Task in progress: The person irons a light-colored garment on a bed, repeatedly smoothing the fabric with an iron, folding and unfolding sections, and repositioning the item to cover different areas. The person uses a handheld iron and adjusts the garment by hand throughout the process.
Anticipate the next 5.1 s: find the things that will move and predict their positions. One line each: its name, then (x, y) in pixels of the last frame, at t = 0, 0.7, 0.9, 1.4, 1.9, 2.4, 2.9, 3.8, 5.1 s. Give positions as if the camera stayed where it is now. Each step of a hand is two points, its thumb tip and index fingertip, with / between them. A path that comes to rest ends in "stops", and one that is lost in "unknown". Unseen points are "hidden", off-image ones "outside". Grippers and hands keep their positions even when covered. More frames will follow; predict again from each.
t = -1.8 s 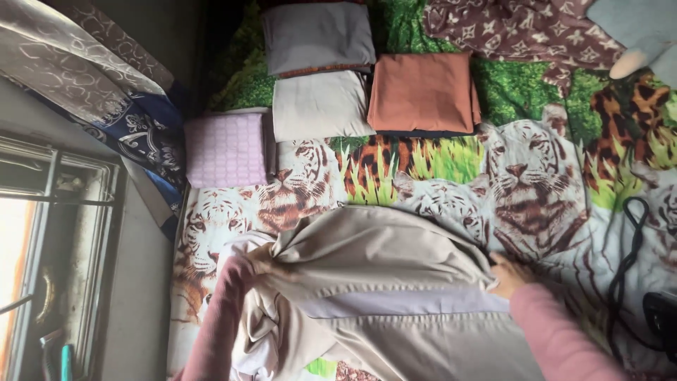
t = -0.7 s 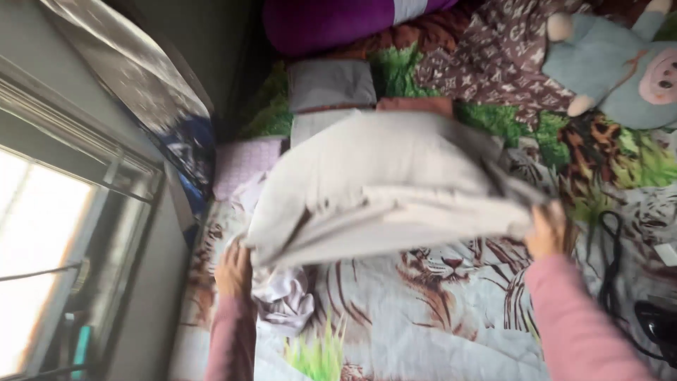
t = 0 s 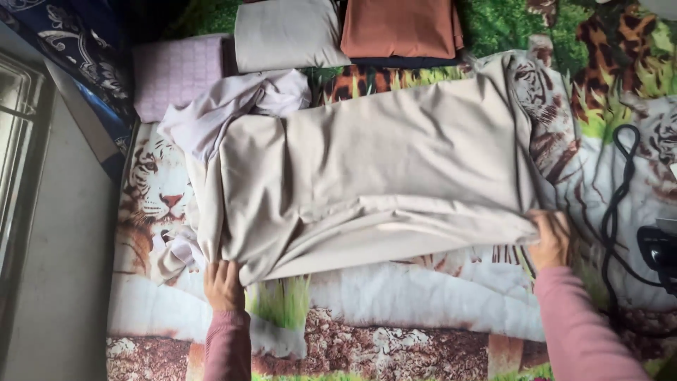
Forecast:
beige garment with lilac trim: (365, 175) (376, 192) (384, 217) (374, 215) (374, 219) (374, 220) (384, 236) (394, 233) (400, 219)
left hand: (245, 260)/(237, 271) (249, 298)/(259, 297) (228, 332)/(232, 332) (260, 337)/(248, 336) (308, 348)/(293, 345) (302, 361)/(290, 361) (284, 369)/(278, 378) (297, 364)/(278, 361) (310, 155)/(317, 133)
right hand: (532, 221)/(526, 218) (587, 278)/(578, 277) (615, 331)/(607, 337) (619, 352)/(610, 355) (647, 349)/(642, 360) (674, 364)/outside outside outside (552, 122)/(548, 127)

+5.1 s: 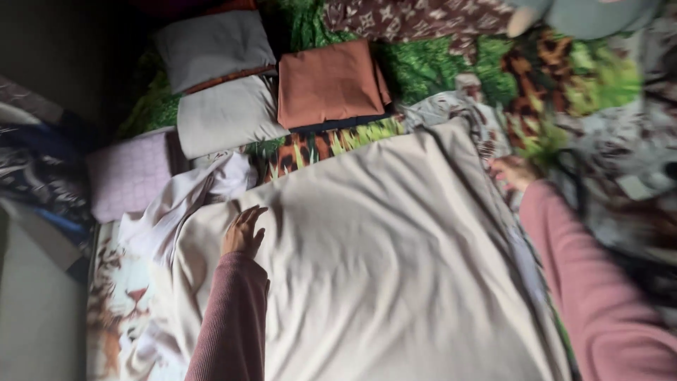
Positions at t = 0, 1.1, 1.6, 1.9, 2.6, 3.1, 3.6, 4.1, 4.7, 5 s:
beige garment with lilac trim: (360, 280) (352, 255) (358, 270) (356, 281) (362, 284) (360, 293) (354, 288) (356, 288) (357, 281) (357, 281)
black corded clothes iron: (645, 270) (645, 270) (645, 270) (645, 270) (645, 270) (645, 270) (645, 270) (645, 270) (662, 273) (658, 264)
left hand: (260, 231)/(264, 209) (388, 259)/(381, 236) (392, 331)/(384, 302) outside/(382, 349) outside outside/(277, 367) (359, 341)/(349, 319) (326, 347)/(325, 325) (436, 366)/(440, 336) outside
right hand: (490, 162)/(489, 165) (412, 272)/(410, 248) (481, 334)/(486, 306) outside/(545, 362) outside/(575, 378) outside/(537, 350) (506, 337)/(513, 311) (507, 320)/(510, 292) (644, 306)/outside (670, 283)/outside

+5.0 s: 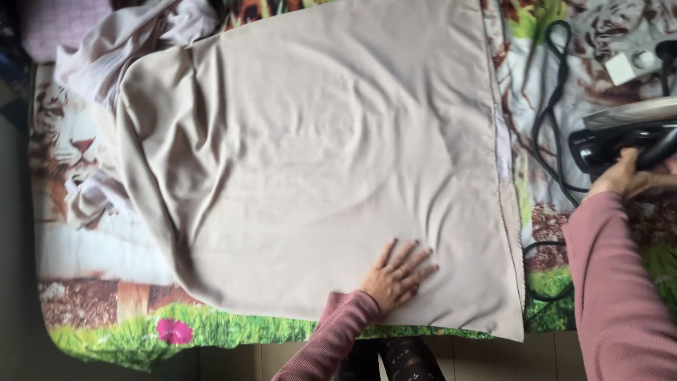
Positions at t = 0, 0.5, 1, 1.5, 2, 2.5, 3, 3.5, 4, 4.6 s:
black corded clothes iron: (629, 141) (559, 97) (318, 215) (317, 162) (310, 101) (300, 47) (364, 44) (465, 45) (475, 34) (307, 167)
left hand: (420, 289)/(437, 264) (284, 214)/(257, 196) (255, 234)/(229, 218) (278, 202)/(251, 177) (282, 172)/(263, 151) (284, 154)/(260, 126) (291, 37)/(277, 10) (292, 32)/(275, 4) (276, 54)/(268, 22) (237, 133)/(228, 109)
right hand: (635, 152)/(668, 157) (559, 117)/(578, 101) (294, 216)/(315, 205) (290, 161)/(317, 151) (278, 92)/(310, 85) (273, 24)/(306, 28) (350, 21)/(378, 27) (455, 9)/(486, 33) (462, 13)/(471, 14) (291, 163)/(311, 166)

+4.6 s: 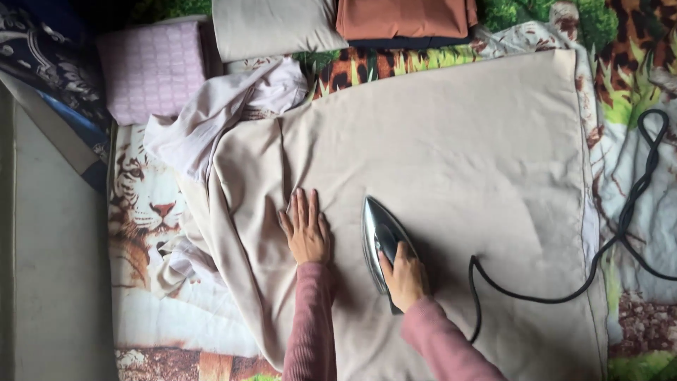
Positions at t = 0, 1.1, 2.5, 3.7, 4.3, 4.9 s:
black corded clothes iron: (389, 249) (567, 202) (408, 187) (532, 209) (460, 342) (541, 366)
left hand: (323, 216)/(315, 192) (414, 203)/(400, 173) (369, 200)/(356, 159) (384, 232)/(380, 207) (339, 319)/(324, 296) (452, 352)/(444, 319)
right hand: (381, 251)/(398, 252) (579, 187)/(596, 203) (403, 186)/(422, 187) (532, 193)/(543, 204) (448, 360)/(462, 342) (541, 364)/(559, 363)

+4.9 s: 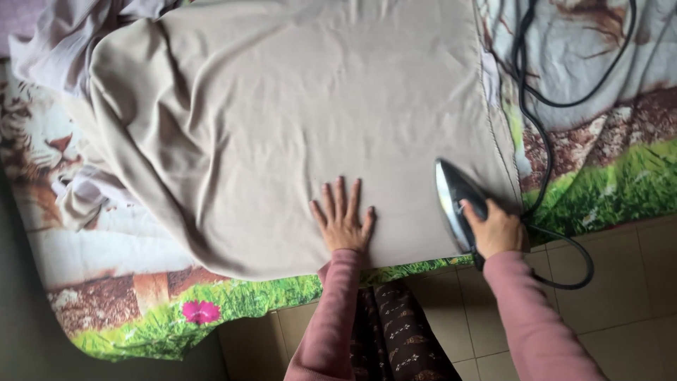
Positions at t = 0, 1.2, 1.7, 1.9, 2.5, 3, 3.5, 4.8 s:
beige garment with lilac trim: (301, 122) (301, 122) (301, 122) (301, 122) (306, 109) (294, 110) (280, 124) (300, 127)
black corded clothes iron: (465, 210) (404, 126) (479, 118) (485, 111) (285, 205) (263, 171) (263, 92) (262, 246)
left hand: (373, 207)/(359, 177) (356, 151)/(335, 122) (342, 163)/(327, 137) (318, 180)/(302, 156) (187, 229)/(157, 227) (180, 234)/(177, 240) (169, 243)/(169, 248) (185, 256)/(182, 269)
right hand: (463, 204)/(482, 204) (401, 116)/(421, 120) (482, 95)/(500, 101) (486, 87)/(504, 96) (282, 220)/(292, 200) (249, 171)/(273, 156) (244, 84)/(273, 73) (254, 270)/(275, 258)

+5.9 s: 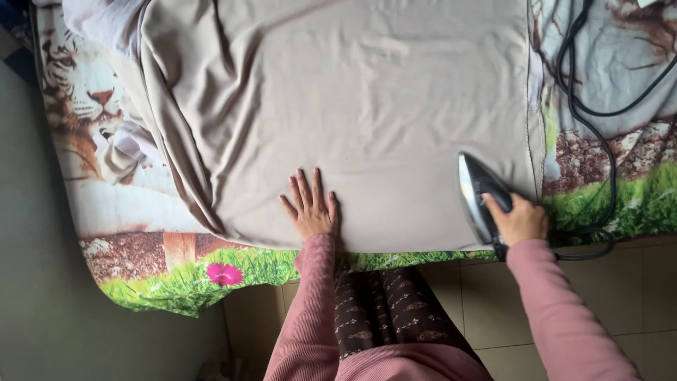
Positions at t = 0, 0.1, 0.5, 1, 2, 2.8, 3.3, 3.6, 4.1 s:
black corded clothes iron: (484, 201) (503, 198) (535, 189) (330, 172) (497, 95) (620, 66) outside (676, 148) outside
left hand: (333, 193)/(316, 169) (332, 193)/(315, 169) (322, 186)/(307, 163) (277, 186)/(256, 168) (322, 135)/(303, 114) (369, 131)/(371, 103) (515, 208)/(515, 190) (531, 168)/(518, 169) (555, 161)/(547, 158)
right hand: (486, 194)/(501, 204) (506, 189)/(517, 204) (532, 173)/(542, 194) (319, 172)/(340, 170) (501, 76)/(521, 88) (635, 72)/(642, 69) (662, 149)/outside (642, 157)/(657, 157) (671, 152)/outside

